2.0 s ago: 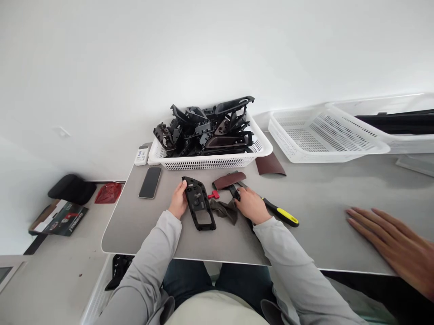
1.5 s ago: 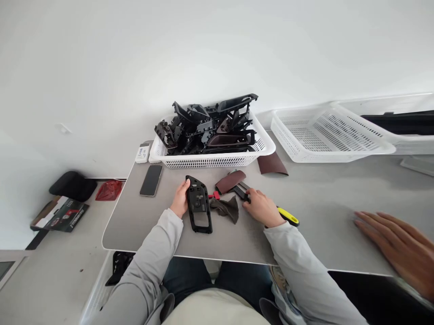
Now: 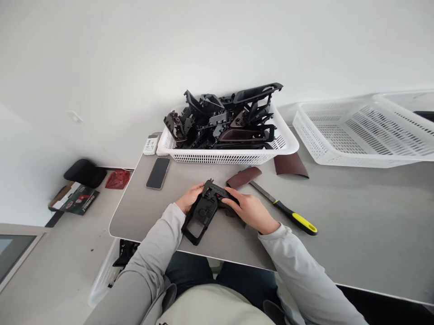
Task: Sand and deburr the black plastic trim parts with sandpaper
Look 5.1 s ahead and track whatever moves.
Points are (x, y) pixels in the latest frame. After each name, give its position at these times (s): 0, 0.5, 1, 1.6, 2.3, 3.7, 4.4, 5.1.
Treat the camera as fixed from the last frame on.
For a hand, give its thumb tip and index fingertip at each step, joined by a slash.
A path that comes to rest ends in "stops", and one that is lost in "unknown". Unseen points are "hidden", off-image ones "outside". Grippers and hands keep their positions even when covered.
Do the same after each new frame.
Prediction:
black plastic trim bezel: (202, 213) (202, 214) (216, 193) (207, 181) (221, 213) (198, 180) (198, 180) (194, 176)
black digital caliper: (229, 197) (230, 198) (240, 184) (230, 183) (225, 186) (233, 189) stops
left hand: (210, 187)/(211, 187) (211, 187)/(211, 188) (201, 178)/(200, 177) (185, 172)/(199, 171) (219, 207)/(220, 197) (195, 189)/(192, 184) (195, 189)/(193, 183) (198, 187)/(194, 180)
right hand: (224, 199)/(222, 189) (224, 199)/(222, 189) (236, 186)/(236, 181) (229, 186)/(226, 182) (223, 190)/(222, 180) (230, 194)/(233, 184) (230, 193)/(232, 188) (227, 193)/(227, 186)

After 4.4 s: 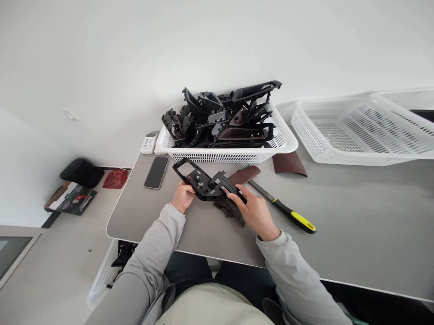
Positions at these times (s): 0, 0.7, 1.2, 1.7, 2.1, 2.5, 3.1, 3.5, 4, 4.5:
black plastic trim bezel: (197, 180) (193, 175) (210, 204) (207, 200) (208, 201) (210, 198) (212, 199) (201, 209) (195, 214) (195, 214)
black digital caliper: (232, 190) (230, 188) (232, 184) (230, 188) (225, 190) (227, 188) (228, 189) (229, 192) (227, 199) (227, 199)
left hand: (194, 189)/(191, 183) (196, 187)/(193, 179) (207, 201)/(212, 196) (199, 176)/(200, 180) (199, 176)/(200, 179) (198, 176)/(200, 178) (199, 177)/(200, 178) (203, 177)/(202, 184) (207, 184)/(208, 190) (207, 186)/(209, 190)
right hand: (229, 192)/(231, 187) (226, 192)/(226, 185) (231, 186)/(226, 178) (226, 191)/(227, 181) (223, 194)/(224, 187) (225, 191)/(228, 187) (224, 192)/(227, 188) (226, 194)/(225, 188) (225, 202)/(221, 190) (224, 203)/(221, 190)

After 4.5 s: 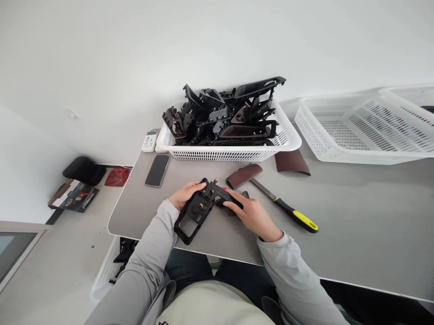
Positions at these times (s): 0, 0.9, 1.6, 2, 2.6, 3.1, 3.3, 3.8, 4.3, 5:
black plastic trim bezel: (195, 212) (199, 204) (204, 201) (205, 203) (206, 199) (203, 204) (190, 209) (91, 258) hidden hidden
black digital caliper: (228, 198) (262, 193) stops
small red deburring tool: (224, 189) (224, 189) (224, 183) (209, 190) (215, 185) (216, 183) stops
left hand: (208, 184)/(210, 188) (202, 177)/(202, 181) (202, 175)/(200, 180) (204, 176)/(199, 180) (211, 182)/(204, 180) (200, 185)/(193, 180) (188, 192)/(184, 185) (109, 242)/(99, 235) (112, 224)/(115, 219) (228, 139)/(235, 135)
right hand: (225, 202)/(222, 189) (232, 187)/(229, 181) (222, 183)/(219, 181) (207, 191)/(204, 188) (211, 186)/(208, 183) (208, 193)/(208, 179) (187, 210)/(184, 191) (94, 269)/(90, 252) (116, 241)/(106, 242) (232, 139)/(226, 135)

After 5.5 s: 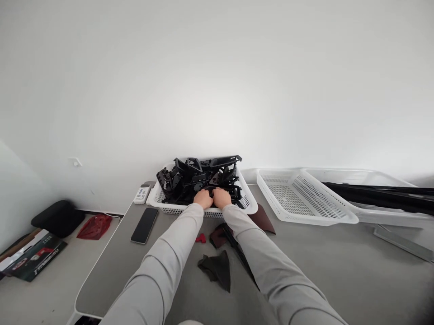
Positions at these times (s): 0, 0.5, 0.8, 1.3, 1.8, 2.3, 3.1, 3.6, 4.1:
black digital caliper: (241, 255) (241, 255) (241, 255) (241, 255) (241, 255) (241, 255) (237, 246) (211, 247) (210, 249)
dark brown plastic trim bezel: (217, 189) (212, 184) (213, 186) (204, 185) (197, 184) (193, 195) (189, 243) (192, 248) (191, 249)
left hand: (210, 199)/(212, 195) (206, 185)/(202, 179) (209, 196)/(210, 186) (190, 182)/(192, 182) (185, 177)/(196, 178) (182, 182)/(196, 184) (178, 222)/(197, 228) (183, 226)/(201, 232) (182, 224)/(201, 230)
right hand: (209, 194)/(211, 191) (222, 183)/(217, 183) (223, 184)/(217, 182) (216, 188)/(212, 182) (207, 192)/(202, 185) (225, 213)/(221, 209) (235, 247)/(230, 241) (207, 246)/(212, 250) (210, 251)/(208, 245)

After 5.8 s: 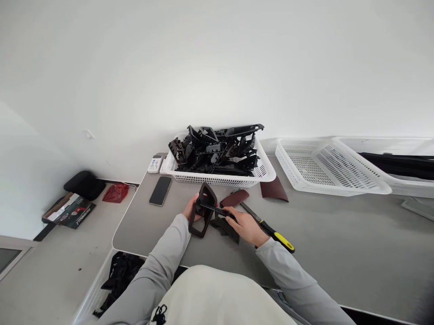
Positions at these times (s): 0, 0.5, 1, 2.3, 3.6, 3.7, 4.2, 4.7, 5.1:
black digital caliper: (224, 213) (224, 214) (222, 223) (216, 234) (229, 208) (226, 209) (227, 208) (231, 205) (225, 210)
dark brown plastic trim bezel: (203, 211) (202, 210) (202, 208) (201, 209) (200, 206) (201, 206) (203, 207) (201, 205) (190, 197)
left hand: (199, 192)/(210, 196) (199, 193)/(211, 197) (196, 191)/(207, 195) (195, 191)/(206, 195) (197, 189)/(207, 193) (197, 189)/(207, 193) (199, 188)/(211, 194) (193, 188)/(205, 190) (175, 193)/(183, 185)
right hand: (227, 216)/(221, 209) (226, 217)/(219, 209) (223, 224)/(217, 215) (216, 237)/(212, 228) (225, 209)/(225, 203) (222, 210)/(223, 203) (225, 211)/(226, 203) (230, 208)/(230, 201) (224, 214)/(224, 205)

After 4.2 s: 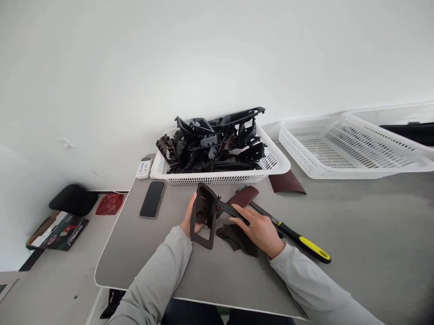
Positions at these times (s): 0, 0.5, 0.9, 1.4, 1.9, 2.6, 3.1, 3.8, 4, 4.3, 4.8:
black digital caliper: (233, 213) (238, 210) (231, 216) (231, 217) (234, 221) (239, 220) (236, 220) (239, 216) (239, 217) (239, 211) (231, 218)
dark brown plastic trim bezel: (204, 215) (201, 212) (187, 204) (187, 204) (202, 199) (218, 212) (210, 218) (204, 216) (205, 216) (203, 213) (193, 201)
left hand: (197, 192)/(212, 197) (190, 192)/(203, 193) (168, 201)/(178, 190) (169, 201)/(179, 190) (200, 203)/(194, 192) (202, 200)/(210, 199) (200, 198)/(213, 198) (197, 195)/(209, 201) (199, 196)/(209, 201) (199, 197)/(207, 200) (188, 197)/(189, 194)
right hand: (232, 217)/(230, 205) (237, 213)/(235, 203) (230, 221)/(229, 208) (230, 223)/(229, 209) (232, 225)/(228, 208) (234, 224)/(229, 210) (231, 223)/(226, 207) (235, 220)/(233, 206) (235, 221)/(234, 208) (240, 215)/(239, 205) (229, 224)/(229, 211)

